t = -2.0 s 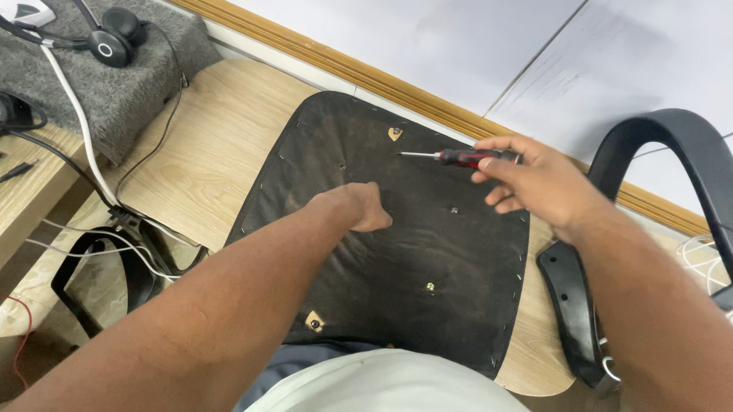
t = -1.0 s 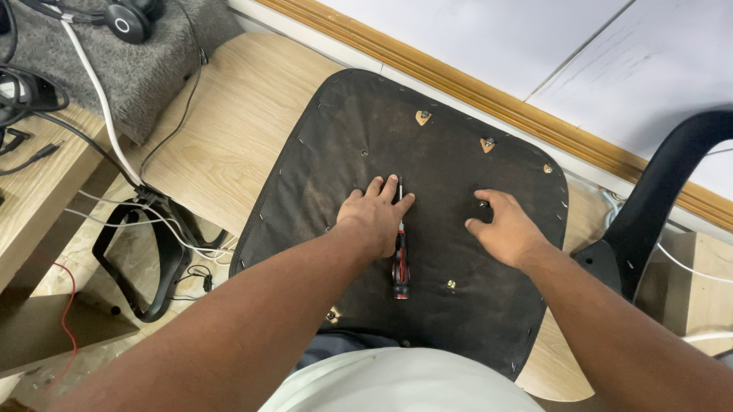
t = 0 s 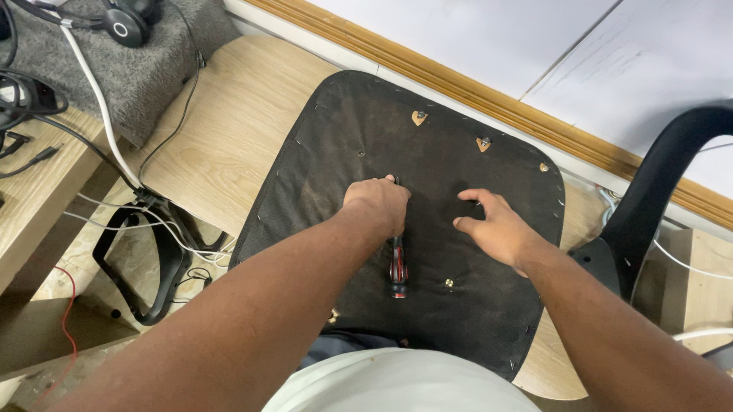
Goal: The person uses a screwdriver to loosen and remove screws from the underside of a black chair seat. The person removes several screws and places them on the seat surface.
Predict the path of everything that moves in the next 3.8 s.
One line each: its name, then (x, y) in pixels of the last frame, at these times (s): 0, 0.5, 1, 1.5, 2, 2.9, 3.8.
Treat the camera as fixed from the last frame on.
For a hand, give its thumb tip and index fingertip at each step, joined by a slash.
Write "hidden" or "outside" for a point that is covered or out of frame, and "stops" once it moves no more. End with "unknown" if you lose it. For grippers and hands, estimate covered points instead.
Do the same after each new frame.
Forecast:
left hand: (388, 221)/(396, 206) (387, 218)/(396, 203) (384, 219)/(397, 205) (385, 217)/(398, 201) (384, 219)/(398, 202) (382, 219)/(403, 197) (381, 220)/(404, 193)
right hand: (459, 226)/(465, 200) (469, 215)/(471, 194) (483, 215)/(490, 192) (482, 206)/(480, 198) (477, 197)/(491, 201) (475, 203)/(486, 200) (480, 209)/(472, 199)

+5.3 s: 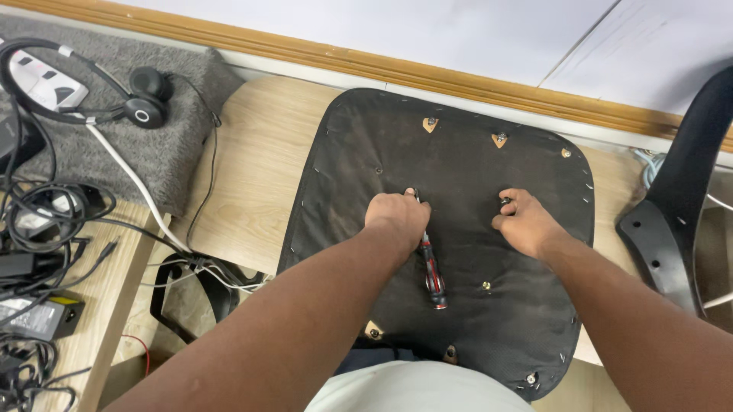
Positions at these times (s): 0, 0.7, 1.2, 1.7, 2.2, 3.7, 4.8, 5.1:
small dark screw: (505, 201) (502, 195) (503, 194) (502, 191) (501, 191) (496, 191) (497, 184) (498, 182)
left hand: (406, 235)/(415, 217) (411, 228)/(412, 216) (411, 224)/(412, 213) (403, 224)/(416, 195) (401, 225)/(414, 197) stops
right hand: (497, 223)/(506, 196) (492, 206)/(500, 193) (494, 200)/(501, 198) (491, 204)/(513, 187) (487, 205)/(506, 187) (482, 216)/(496, 186) (490, 192)/(503, 194) (489, 192)/(496, 178)

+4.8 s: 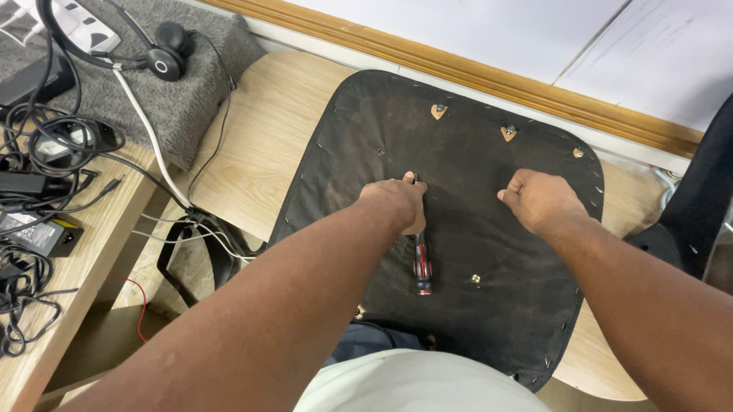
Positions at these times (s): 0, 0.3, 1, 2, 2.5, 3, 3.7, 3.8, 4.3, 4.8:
right hand: (502, 196)/(515, 200) (501, 196)/(511, 182) (508, 194)/(501, 193) (506, 193)/(504, 190) (507, 193)/(504, 192) (501, 193)/(513, 193) (505, 195)/(519, 183) (506, 196)/(515, 195) stops

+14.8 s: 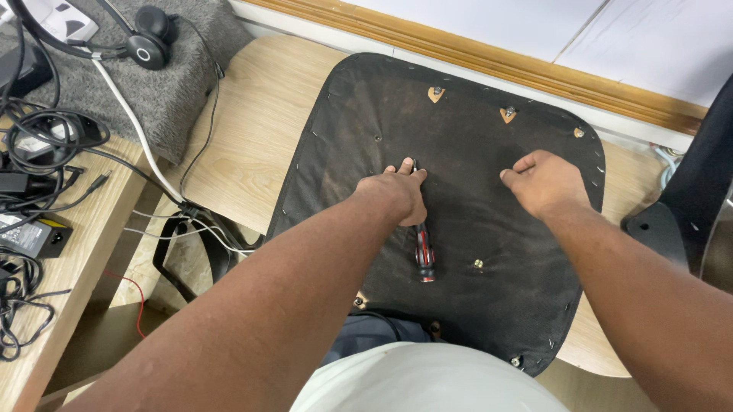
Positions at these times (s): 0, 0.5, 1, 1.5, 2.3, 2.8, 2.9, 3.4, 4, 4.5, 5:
left hand: (396, 210)/(422, 170) (399, 210)/(421, 170) (398, 211)/(421, 171) (398, 210)/(421, 171) (399, 213)/(421, 171) (398, 209)/(421, 170) (396, 211)/(421, 170) (399, 210)/(422, 171) (399, 211)/(421, 171) (419, 220)/(419, 191) (412, 237)/(427, 196)
right hand: (506, 177)/(520, 174) (506, 182)/(512, 178) (502, 180)/(513, 175) (495, 182)/(512, 178) (500, 179)/(516, 181) (501, 181)/(518, 183) (501, 180)/(516, 181) (502, 180)/(519, 185) (509, 183)/(500, 180) (503, 181)/(511, 172) (506, 182)/(517, 170)

